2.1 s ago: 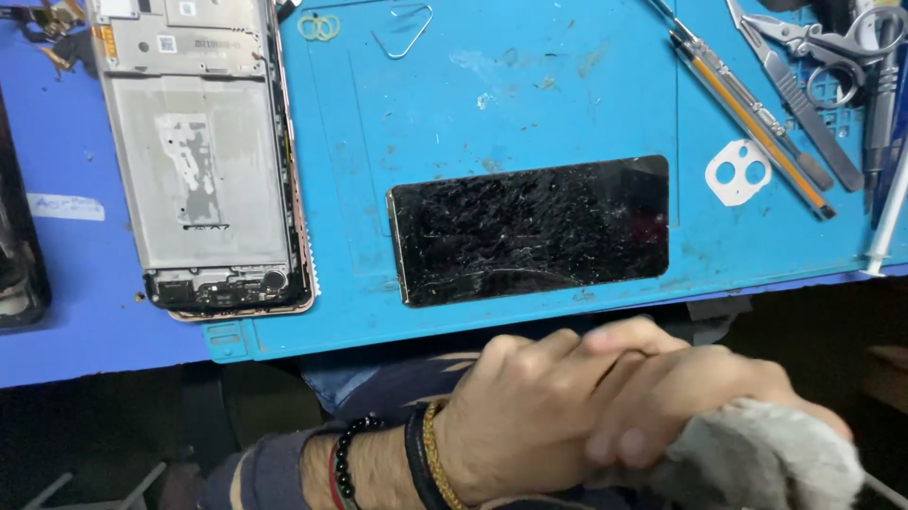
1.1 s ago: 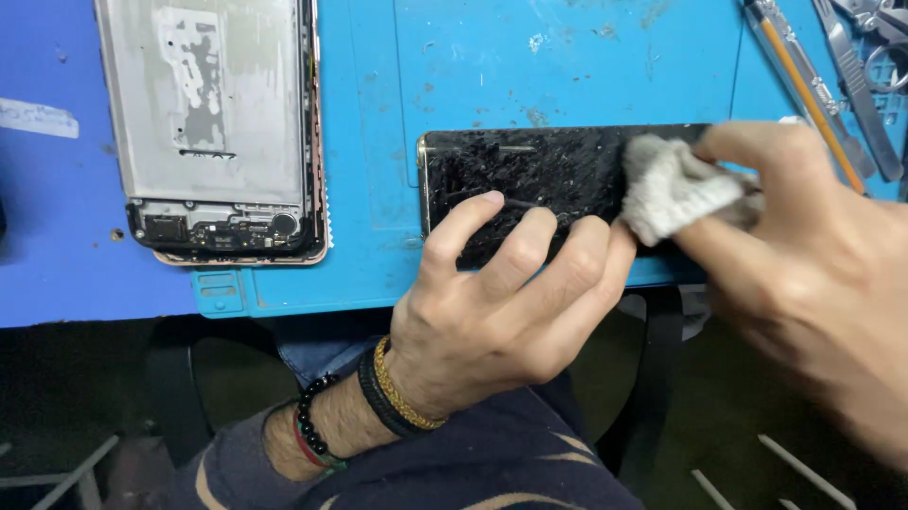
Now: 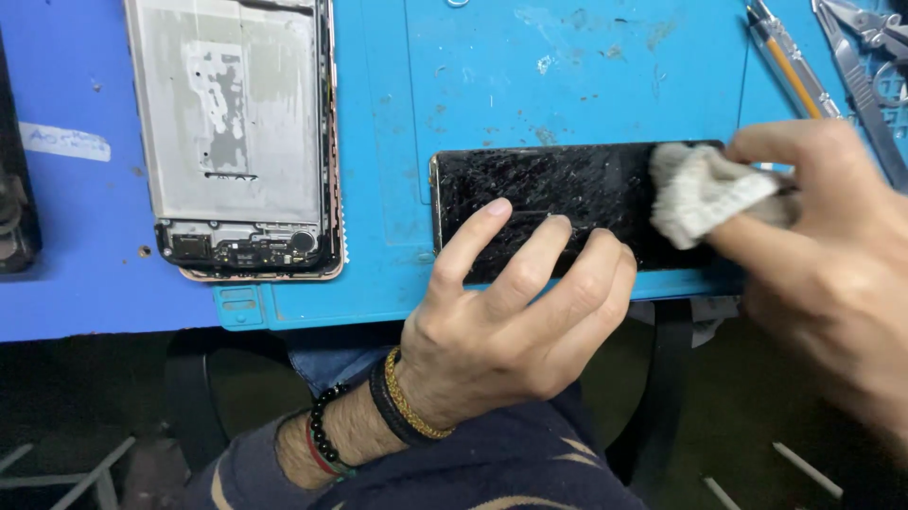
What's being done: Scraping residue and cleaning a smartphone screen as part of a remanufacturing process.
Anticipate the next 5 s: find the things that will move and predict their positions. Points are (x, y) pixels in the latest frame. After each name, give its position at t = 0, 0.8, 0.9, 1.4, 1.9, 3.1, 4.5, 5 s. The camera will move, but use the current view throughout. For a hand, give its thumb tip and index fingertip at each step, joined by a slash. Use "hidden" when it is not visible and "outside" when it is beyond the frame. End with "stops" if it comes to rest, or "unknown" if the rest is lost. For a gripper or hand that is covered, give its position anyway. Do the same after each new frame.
dirty white cleaning cloth: (708, 194) (718, 191) (658, 185) (703, 180) (710, 186) (615, 188) (725, 178) (615, 189)
left hand: (594, 277)/(603, 262) (596, 286)/(605, 274) (595, 287)/(605, 274) (592, 282)/(603, 274) (595, 289)/(606, 274) (590, 309)/(597, 296) (583, 298)/(583, 309) (581, 306)/(592, 305)
right hand: (747, 243)/(677, 190) (742, 236)/(676, 193) (732, 222)/(671, 187) (761, 239)/(672, 178) (747, 238)/(667, 182) (686, 223)/(628, 197) (741, 227)/(671, 188) (680, 232)/(635, 206)

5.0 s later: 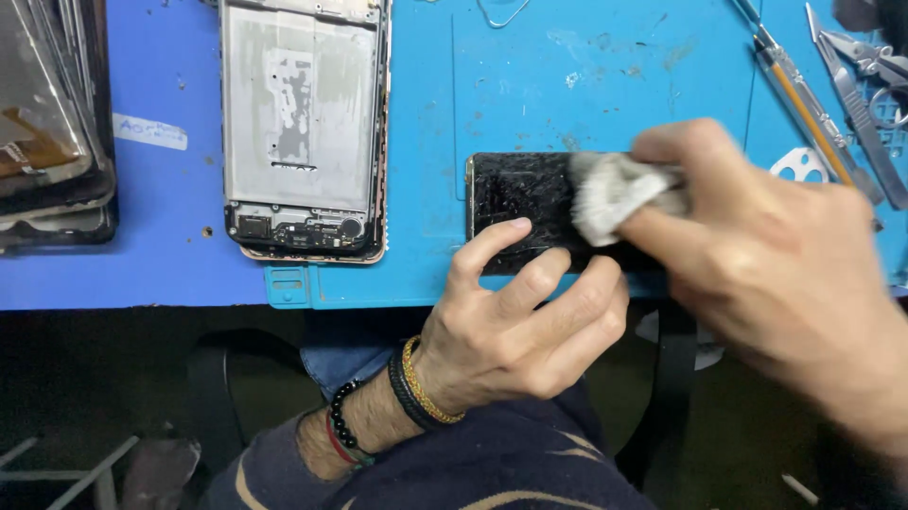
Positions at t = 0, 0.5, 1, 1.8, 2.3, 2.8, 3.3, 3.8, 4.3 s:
dirty white cleaning cloth: (619, 194) (593, 185) (670, 210) (622, 211) (640, 211) (667, 228) (682, 214) (674, 197) (667, 179)
left hand: (590, 295)/(600, 295) (584, 297)/(601, 287) (583, 295)/(608, 286) (590, 294)/(591, 292) (585, 300)/(593, 295) (556, 304)/(570, 279) (560, 302)/(573, 279) (553, 309)/(569, 291) (555, 309)/(569, 296)
right hand: (678, 232)/(637, 209) (692, 231)/(642, 208) (747, 259)/(680, 221) (711, 246)/(652, 211) (709, 262)/(639, 213) (732, 278)/(645, 225) (730, 258)/(649, 216) (693, 235)/(622, 205) (687, 220)/(623, 191)

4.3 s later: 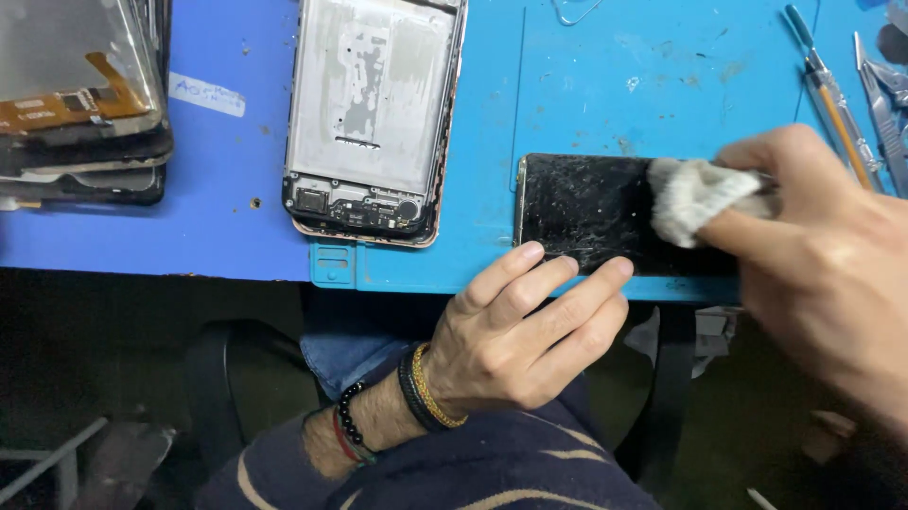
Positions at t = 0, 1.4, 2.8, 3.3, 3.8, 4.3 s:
dirty white cleaning cloth: (702, 200) (619, 174) (599, 179) (580, 182) (587, 190) (608, 187)
left hand: (593, 314)/(607, 302) (604, 300)/(632, 275) (586, 312)/(622, 284) (584, 304)/(618, 280) (584, 309)/(610, 287) (581, 308)/(608, 287)
right hand: (718, 240)/(659, 208) (678, 227)/(628, 193) (676, 231)/(627, 199) (677, 228)/(622, 202) (664, 224)/(609, 199) (665, 218)/(603, 198)

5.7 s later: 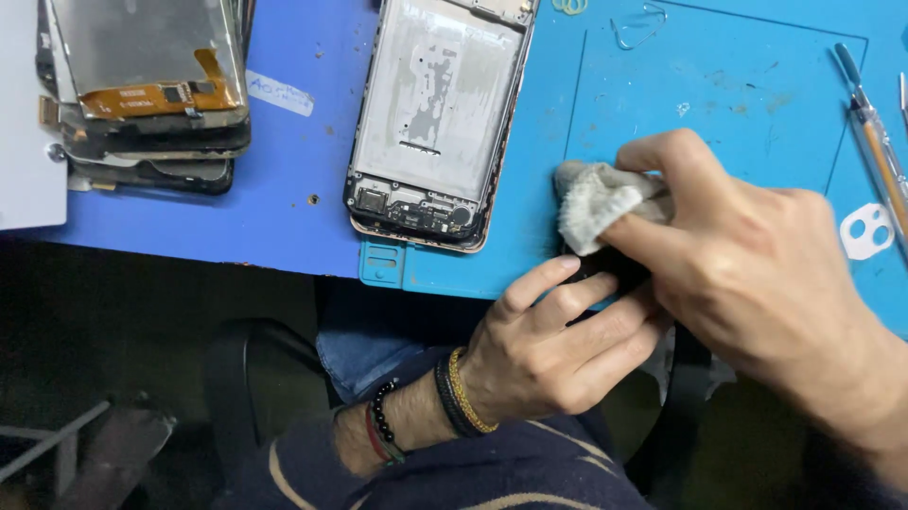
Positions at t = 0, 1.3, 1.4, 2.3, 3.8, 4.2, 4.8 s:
dirty white cleaning cloth: (606, 203) (707, 232) (797, 242) hidden (358, 356) (257, 355) (115, 432)
left hand: (626, 335)/(652, 320) (640, 329)/(674, 312) (636, 328)/(676, 311) (638, 332)/(677, 300) (361, 375)/(350, 335) (227, 345)/(267, 314) (7, 432)/(146, 456)
right hand: (690, 246)/(633, 215) (784, 269)/(737, 236) (809, 279)/(759, 237) unknown

